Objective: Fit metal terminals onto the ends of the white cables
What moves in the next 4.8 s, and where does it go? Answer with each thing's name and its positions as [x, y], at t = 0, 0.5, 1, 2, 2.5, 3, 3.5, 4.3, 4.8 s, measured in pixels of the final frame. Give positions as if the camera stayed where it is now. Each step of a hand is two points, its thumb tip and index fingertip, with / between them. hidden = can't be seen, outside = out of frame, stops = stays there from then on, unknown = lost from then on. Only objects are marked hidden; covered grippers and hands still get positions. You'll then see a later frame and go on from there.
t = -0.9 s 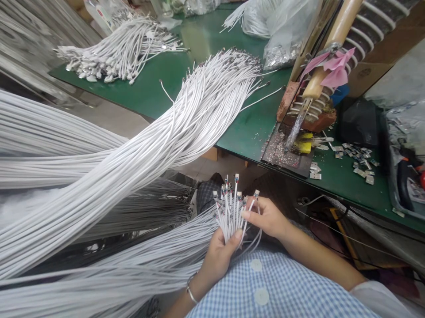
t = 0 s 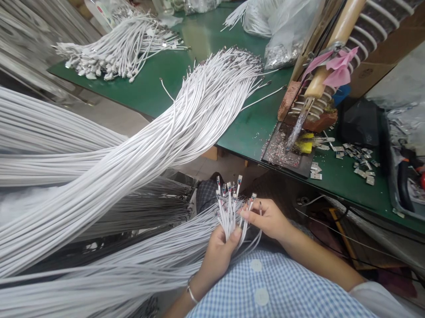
left hand: [239, 229]/[241, 217] [241, 230]/[242, 228] [232, 226]/[235, 221] [239, 230]/[239, 233] [243, 234]/[240, 231] [236, 229]/[238, 228] [237, 229]/[239, 222] [235, 226]/[237, 219] [237, 228]/[236, 218]
right hand: [242, 214]/[242, 219] [241, 212]/[248, 215] [246, 209]/[253, 217] [243, 211]/[253, 216] [244, 209]/[250, 212] [244, 213]/[254, 217] [238, 222]/[248, 223] [240, 222]/[245, 223] [240, 220]/[244, 220]

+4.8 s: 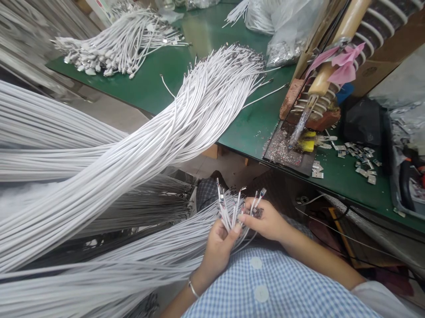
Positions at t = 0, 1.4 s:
handful of white cables with metal terminals: [230, 214] [220, 219]

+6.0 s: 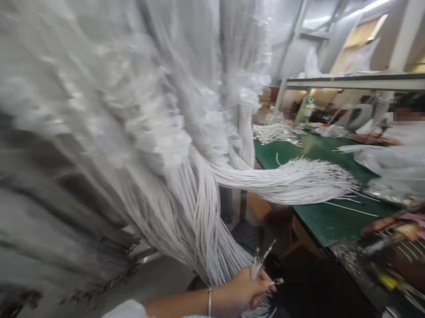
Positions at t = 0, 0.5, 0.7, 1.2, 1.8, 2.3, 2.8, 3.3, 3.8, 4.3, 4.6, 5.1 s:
handful of white cables with metal terminals: [256, 269] [266, 245] [271, 239] [291, 253] [291, 244] [315, 236] [324, 226] [325, 224] [325, 224] [323, 227] [325, 226] [327, 223]
left hand: [272, 282]/[272, 289] [279, 252]/[278, 261] [284, 247]/[285, 256] [304, 265]/[299, 272] [310, 260]/[303, 266] [336, 251]/[328, 254] [346, 241]/[337, 243] [347, 239]/[340, 242] [347, 239]/[340, 241] [345, 242]/[337, 244] [347, 241]/[338, 243] [350, 236]/[340, 239]

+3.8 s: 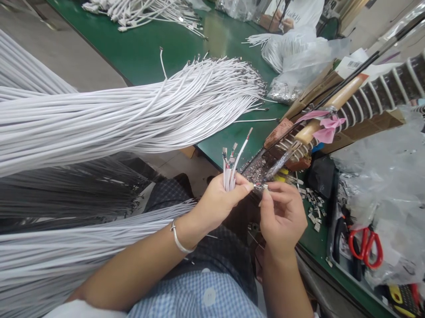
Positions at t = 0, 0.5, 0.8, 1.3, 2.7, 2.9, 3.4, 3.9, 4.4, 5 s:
handful of white cables with metal terminals: [230, 175] [228, 179] [229, 177] [232, 172] hidden hidden [198, 235] [199, 241] [202, 243] [205, 244]

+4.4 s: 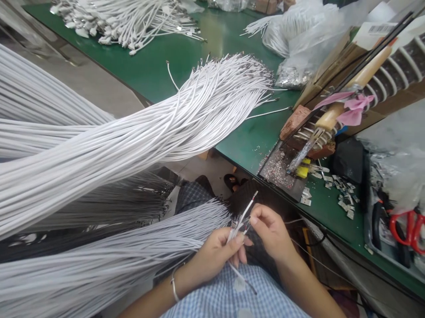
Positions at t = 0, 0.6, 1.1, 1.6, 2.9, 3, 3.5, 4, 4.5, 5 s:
handful of white cables with metal terminals: [235, 233] [238, 234] [240, 234] [245, 235] [237, 234] [237, 234] [241, 238] [236, 233] [241, 232] [244, 232]
left hand: [243, 237]/[250, 247] [246, 241]/[251, 250] [242, 237]/[250, 247] [246, 241]/[250, 249] [241, 235]/[238, 243] [240, 234]/[239, 244] [247, 241]/[248, 253] [242, 235]/[243, 242] stops
right hand: [251, 217]/[254, 227] [251, 218]/[249, 220] [253, 221]/[257, 229] [255, 219]/[259, 230] [245, 226]/[249, 234] [246, 226]/[249, 233] [249, 223]/[253, 232] [242, 229]/[243, 235] [243, 232]/[243, 232] [249, 229]/[247, 229]

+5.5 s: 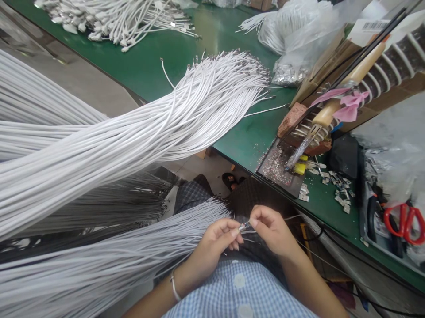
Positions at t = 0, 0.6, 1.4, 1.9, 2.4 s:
left hand: [238, 230]/[241, 231] [240, 235]/[240, 227] [231, 233]/[232, 222] [39, 248]/outside [94, 185]/[36, 153]
right hand: [251, 221]/[254, 228] [245, 226]/[245, 224] [246, 231]/[251, 239] unknown

